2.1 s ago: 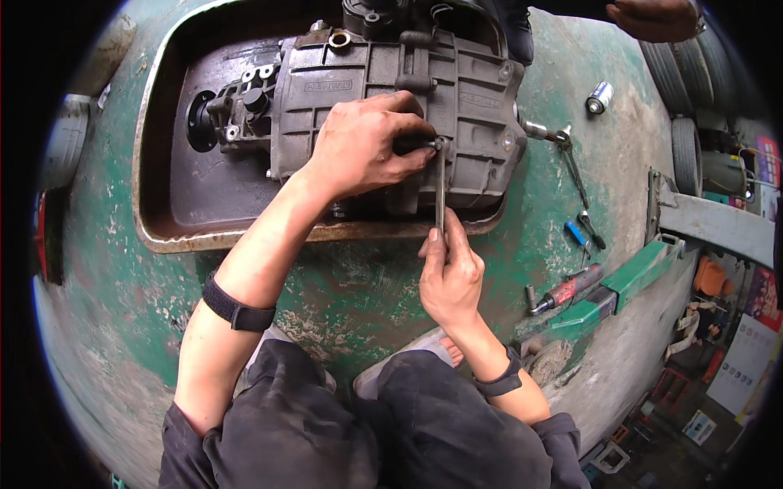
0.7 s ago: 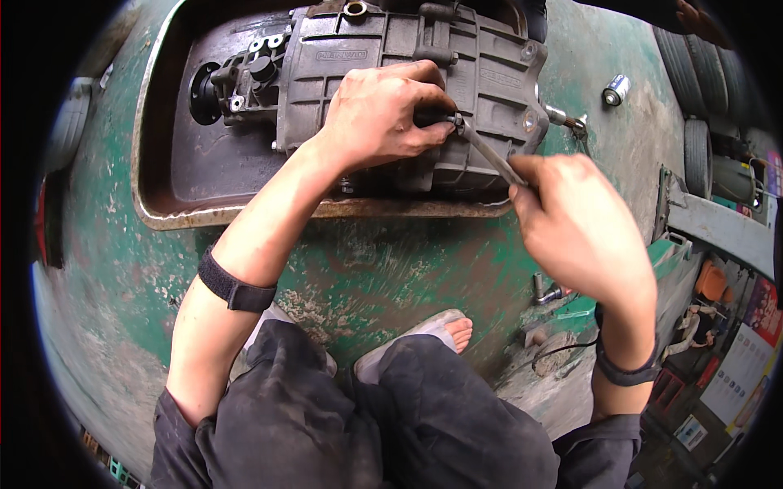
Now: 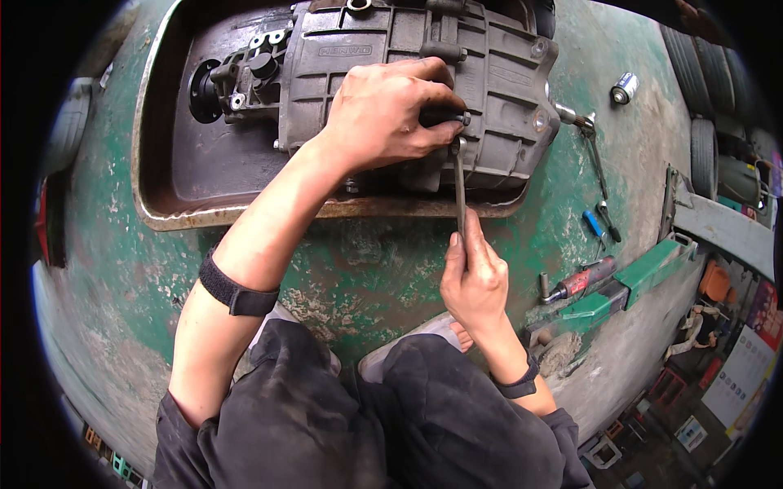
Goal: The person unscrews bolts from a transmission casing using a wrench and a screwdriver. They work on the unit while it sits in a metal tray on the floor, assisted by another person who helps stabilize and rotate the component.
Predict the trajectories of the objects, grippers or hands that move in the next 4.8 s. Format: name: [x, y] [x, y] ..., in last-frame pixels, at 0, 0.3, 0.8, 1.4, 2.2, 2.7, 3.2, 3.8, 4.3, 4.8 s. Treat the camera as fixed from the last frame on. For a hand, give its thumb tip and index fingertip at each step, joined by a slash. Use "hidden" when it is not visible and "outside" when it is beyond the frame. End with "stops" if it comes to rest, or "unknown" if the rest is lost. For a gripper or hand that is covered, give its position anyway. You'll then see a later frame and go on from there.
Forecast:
steel combination wrench: [461, 208] [489, 205] [508, 192] [482, 190] [523, 159] [483, 192] [520, 160] [482, 187] [510, 175] [499, 189]
right hand: [456, 236]/[469, 199] [492, 233]/[495, 202] [510, 214]/[514, 179] [481, 220]/[487, 181] [539, 183]/[535, 175] [468, 213]/[477, 189] [523, 200]/[525, 182] [473, 209]/[478, 183] [517, 214]/[526, 201] [494, 211]/[494, 195]

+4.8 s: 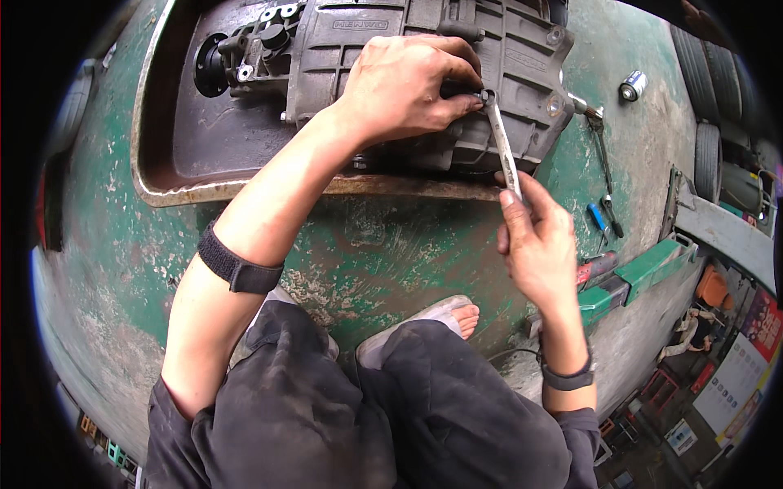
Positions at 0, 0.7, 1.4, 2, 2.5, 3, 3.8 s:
steel combination wrench: [510, 172] [490, 171] [532, 151] [480, 162] [458, 160] [527, 220] [517, 211]
silver steel bolt: [482, 95] [480, 96] [479, 93] [471, 91] [462, 92] hidden hidden
left hand: [470, 102]/[469, 80] [470, 100]/[472, 76] [468, 98]/[469, 80] [452, 98]/[461, 79] [455, 99]/[459, 81] [461, 93]/[466, 73] [441, 70]/[437, 56]
right hand: [505, 194]/[505, 179] [483, 202]/[499, 165] [540, 159]/[548, 140] [483, 199]/[496, 178] [448, 190]/[446, 181] [502, 235]/[494, 223] [493, 243]/[485, 233]

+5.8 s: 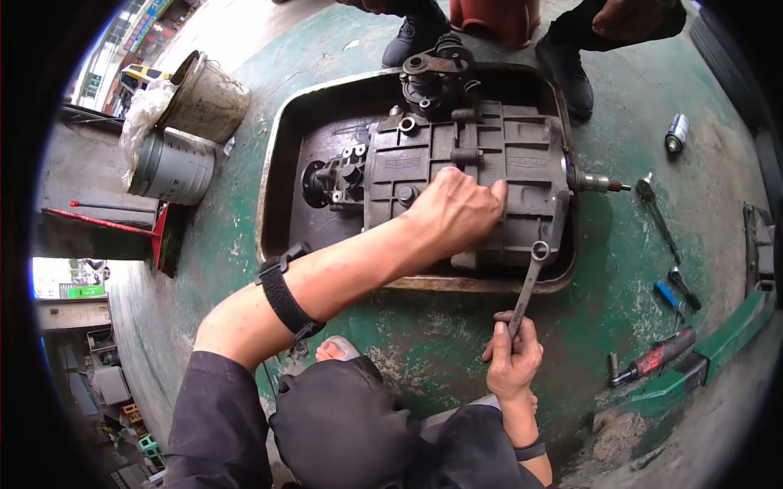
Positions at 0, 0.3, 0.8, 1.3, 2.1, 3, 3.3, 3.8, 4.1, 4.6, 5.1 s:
steel combination wrench: [522, 303] [510, 305] [503, 307] [506, 304] [495, 310] [479, 296] [477, 298] [493, 310] stops
left hand: [477, 211]/[472, 206] [472, 202]/[488, 193] [479, 216]/[470, 198] [479, 216]/[469, 199] [467, 204]/[454, 188] [461, 205]/[457, 185] [458, 203]/[460, 181] [464, 207]/[459, 200] [472, 197]/[461, 193] [488, 209]/[470, 194] [472, 208]/[468, 188]
right hand: [497, 324]/[496, 319] [490, 326]/[489, 321] [485, 325]/[483, 319] [487, 326]/[485, 320] [486, 335]/[486, 326] [478, 332]/[480, 325] [475, 332]/[480, 324] [486, 337]/[486, 330] stops

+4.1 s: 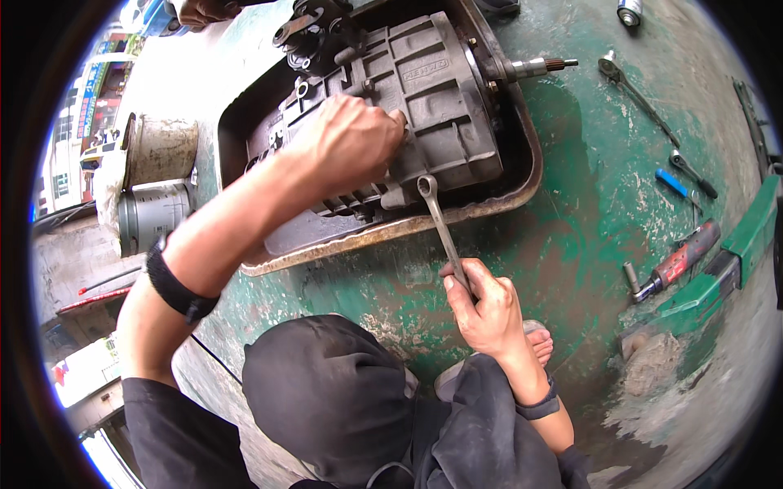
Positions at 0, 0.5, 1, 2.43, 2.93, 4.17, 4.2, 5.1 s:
steel combination wrench: [449, 247] [451, 247] [449, 243] [474, 229] [360, 287] [369, 335] [369, 334] [381, 319]
silver steel bolt: hidden hidden hidden hidden [371, 142] [428, 127] [426, 128] [454, 101]
left hand: [384, 132]/[371, 132] [405, 137]/[380, 129] [388, 143]/[375, 124] [415, 158]/[403, 137] [351, 243]/[337, 227] [372, 334]/[373, 326] [370, 334]/[370, 327] [377, 328]/[374, 320]
right hand: [448, 278]/[450, 271] [451, 278]/[451, 271] [450, 275]/[449, 268] [464, 265]/[460, 258] [395, 210]/[394, 184] [432, 133]/[426, 112] [431, 132]/[422, 113] [453, 113]/[453, 93]

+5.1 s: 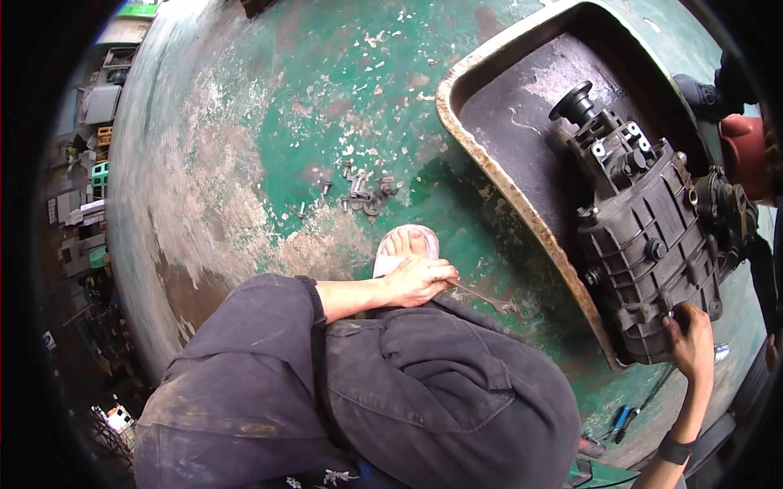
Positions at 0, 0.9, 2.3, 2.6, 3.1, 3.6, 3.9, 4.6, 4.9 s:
steel combination wrench: [459, 286] [437, 278] [433, 274] [433, 276] [439, 276] [439, 279] [441, 279] [465, 289] [465, 289]
silver steel bolt: [672, 314] [666, 312] [664, 310] [664, 312] [665, 313] [665, 318] [666, 319] [673, 331] [672, 330]
left hand: [446, 286]/[451, 279] [435, 279]/[437, 274] [432, 275]/[431, 275] [433, 275]/[432, 275] [435, 276]/[434, 276] [436, 279]/[434, 280] [438, 282]/[440, 281] [452, 289]/[453, 283] [452, 289]/[453, 284]
right hand: [668, 325]/[678, 318] [662, 317]/[673, 307] [673, 305]/[656, 323] [671, 305]/[654, 321] [674, 305]/[660, 321] [676, 308]/[664, 325] [680, 309]/[663, 335] [682, 320]/[673, 338] [686, 316]/[674, 333]

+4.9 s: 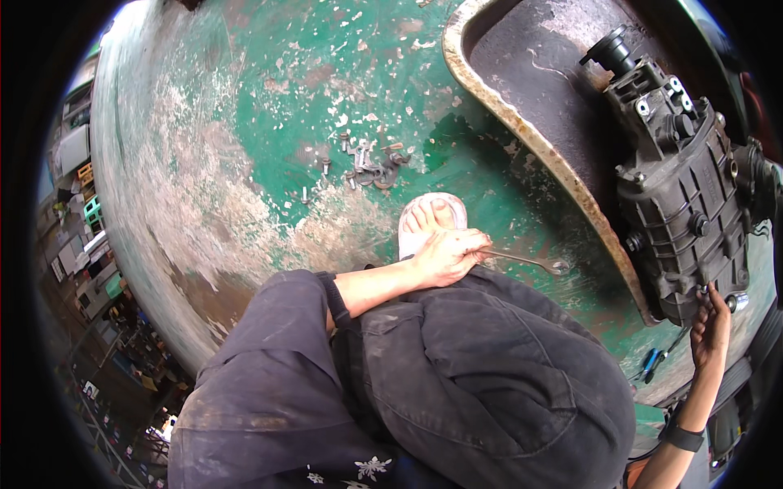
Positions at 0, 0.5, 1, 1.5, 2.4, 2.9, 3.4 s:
steel combination wrench: [499, 254] [487, 251] [483, 170] [301, 181] [254, 159] hidden hidden
silver steel bolt: [702, 290] [704, 290] [489, 235] [309, 198] hidden hidden hidden
red and black cordless ratchet: [615, 386] [615, 386] hidden hidden [607, 385] [630, 402] [709, 379]
left hand: [485, 256]/[485, 251] [472, 252]/[478, 251] [476, 249]/[469, 234] [319, 203]/[316, 208] [372, 238]/[366, 235] [336, 269]/[332, 263] [639, 344]/[661, 296]
right hand: [715, 278]/[704, 293] [722, 292]/[714, 299] [505, 242]/[514, 242] [642, 255]/[642, 247] [597, 388]/[606, 372] [610, 407]/[622, 394] [708, 382]/[713, 334]

